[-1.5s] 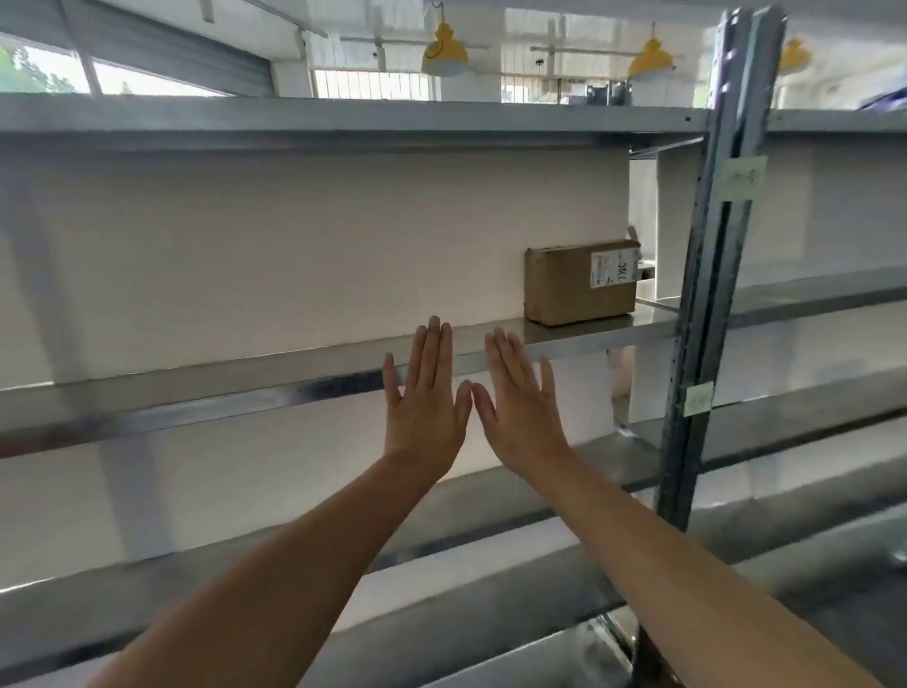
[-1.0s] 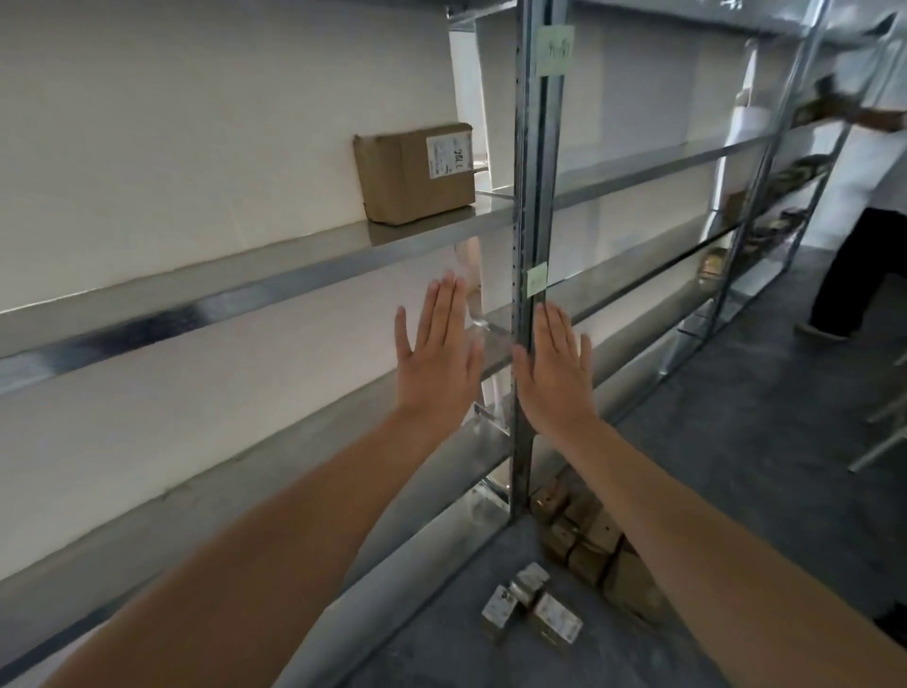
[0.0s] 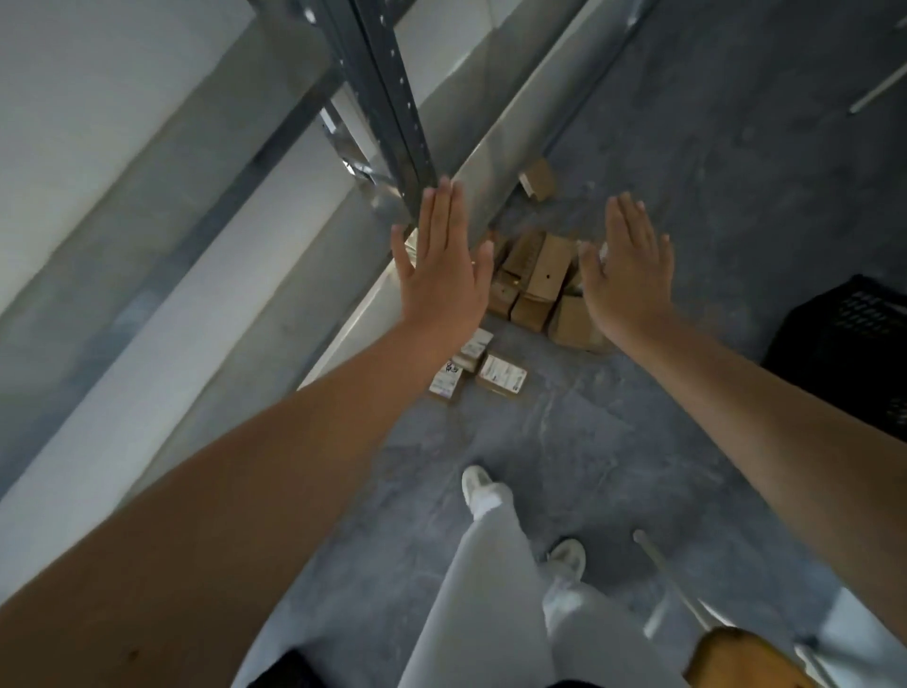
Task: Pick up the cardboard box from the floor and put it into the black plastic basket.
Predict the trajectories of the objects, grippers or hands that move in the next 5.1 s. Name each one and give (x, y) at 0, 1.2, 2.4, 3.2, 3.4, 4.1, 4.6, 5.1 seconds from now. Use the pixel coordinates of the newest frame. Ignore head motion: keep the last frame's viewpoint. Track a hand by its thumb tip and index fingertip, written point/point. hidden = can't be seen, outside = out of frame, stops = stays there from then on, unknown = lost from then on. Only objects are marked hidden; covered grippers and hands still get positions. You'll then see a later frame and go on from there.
small cardboard box with large printed label: (502, 376) (502, 376) (472, 258) outside hidden hidden hidden hidden
left hand: (483, 238)/(454, 182) (485, 350)/(479, 342) (426, 265)/(439, 264) unknown
right hand: (591, 238)/(619, 197) (534, 356)/(544, 347) (516, 264)/(507, 256) outside outside unknown

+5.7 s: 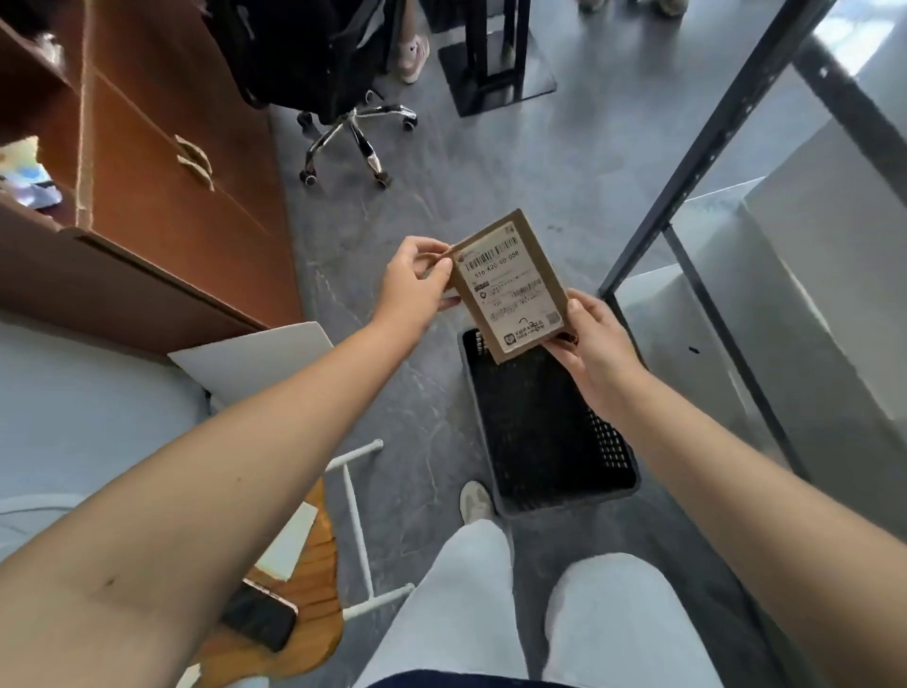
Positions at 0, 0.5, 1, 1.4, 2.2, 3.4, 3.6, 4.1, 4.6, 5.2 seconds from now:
small cardboard box with large printed label: (509, 287) (543, 339) (518, 386) (507, 369) (517, 364) hidden hidden hidden hidden hidden
left hand: (444, 264)/(448, 256) (500, 360)/(502, 349) (506, 410)/(498, 401) (505, 390)/(489, 382) (507, 325)/(505, 322) unknown
right hand: (575, 305)/(561, 297) (586, 335)/(576, 337) (539, 385)/(540, 381) (521, 378)/(525, 361) (515, 331)/(516, 326) unknown

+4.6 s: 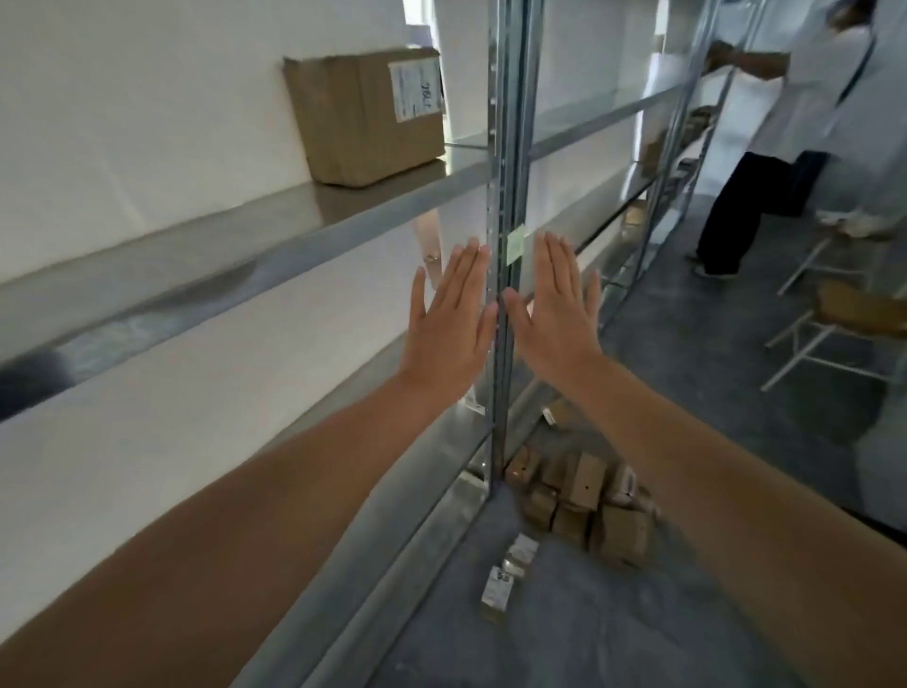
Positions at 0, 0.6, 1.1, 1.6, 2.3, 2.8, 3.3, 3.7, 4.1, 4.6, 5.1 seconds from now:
small cardboard box with black handwriting on label: (497, 593) (497, 593) (497, 593) (497, 593) (498, 598) (503, 563) (536, 405) (534, 264) (459, 194) outside hidden
left hand: (490, 301)/(481, 251) (595, 367)/(591, 334) (594, 390)/(584, 371) (500, 501)/(489, 489) (486, 627)/(489, 635) (485, 577)/(486, 575) (517, 413)/(515, 390) (522, 264)/(508, 233) (419, 192)/(404, 149) outside unknown
right hand: (511, 287)/(544, 233) (606, 371)/(635, 342) (621, 397)/(633, 377) (539, 494)/(543, 477) (510, 587)/(507, 568) (522, 552)/(517, 547) (565, 404)/(560, 409) (570, 275)/(555, 271) (503, 202)/(487, 187) (50, 522)/outside unknown

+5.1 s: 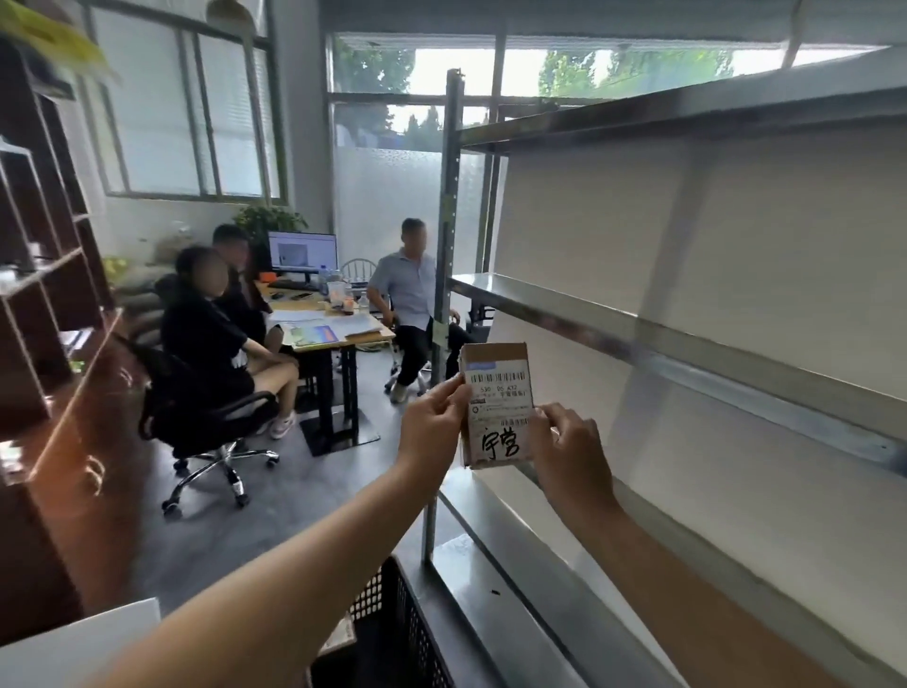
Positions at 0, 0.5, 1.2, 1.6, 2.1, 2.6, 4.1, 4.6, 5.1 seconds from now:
small cardboard box with black handwriting on label: (497, 404) (502, 379) (432, 379) (374, 383) (357, 423) (376, 483) (366, 600) (371, 557) (371, 557)
left hand: (467, 390)/(474, 375) (464, 384)/(471, 356) (406, 392)/(400, 375) (357, 395)/(351, 384) (337, 444)/(336, 439) (367, 506)/(354, 497) (361, 629)/(356, 629) (354, 551)/(348, 550) (353, 359)/(343, 346)
right hand: (542, 408)/(527, 409) (531, 376)/(509, 377) (450, 380)/(433, 375) (395, 386)/(381, 384) (372, 436)/(361, 433) (388, 504)/(382, 490) (377, 616)/(373, 602) (363, 562)/(358, 543) (369, 361)/(373, 340)

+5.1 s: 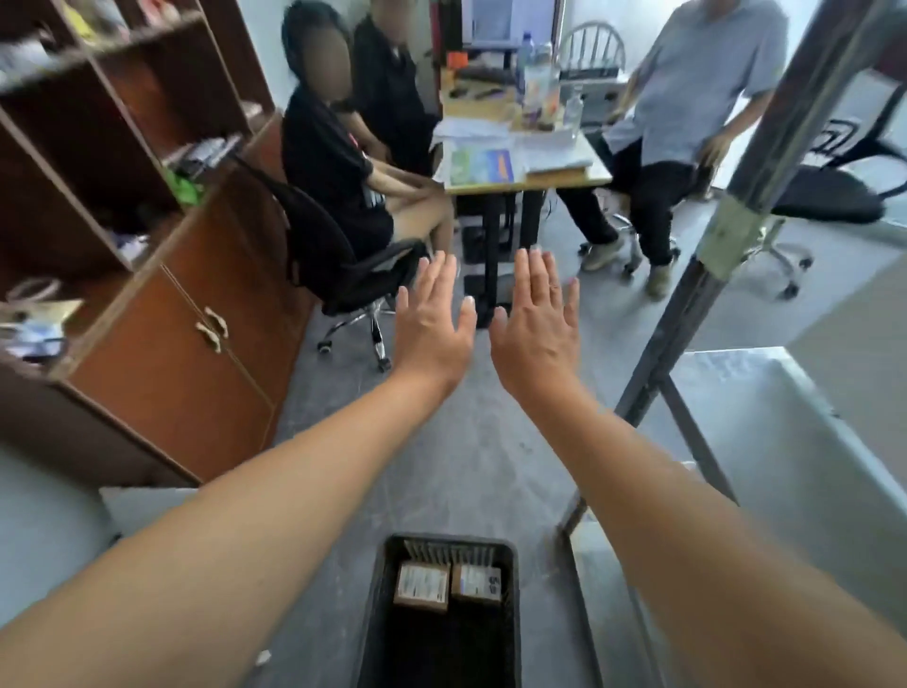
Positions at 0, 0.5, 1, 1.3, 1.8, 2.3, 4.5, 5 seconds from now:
left hand: (464, 298)/(449, 253) (519, 31)/outside unknown
right hand: (504, 307)/(530, 248) (578, 1)/outside unknown

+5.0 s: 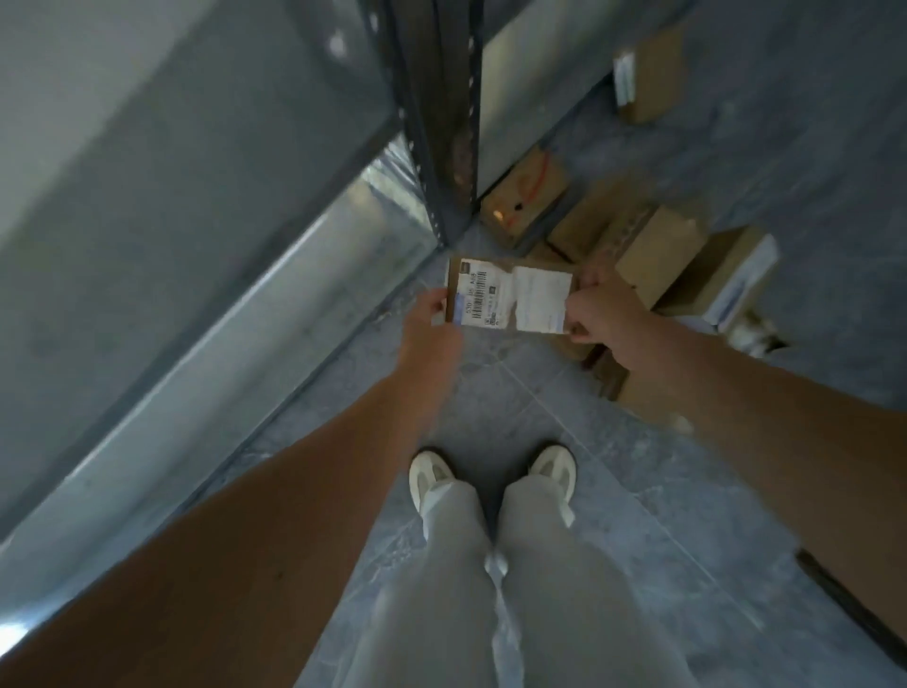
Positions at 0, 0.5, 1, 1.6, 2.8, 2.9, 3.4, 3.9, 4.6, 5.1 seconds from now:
small cardboard box with torn white label: (510, 296) hidden hidden hidden hidden hidden outside outside outside outside

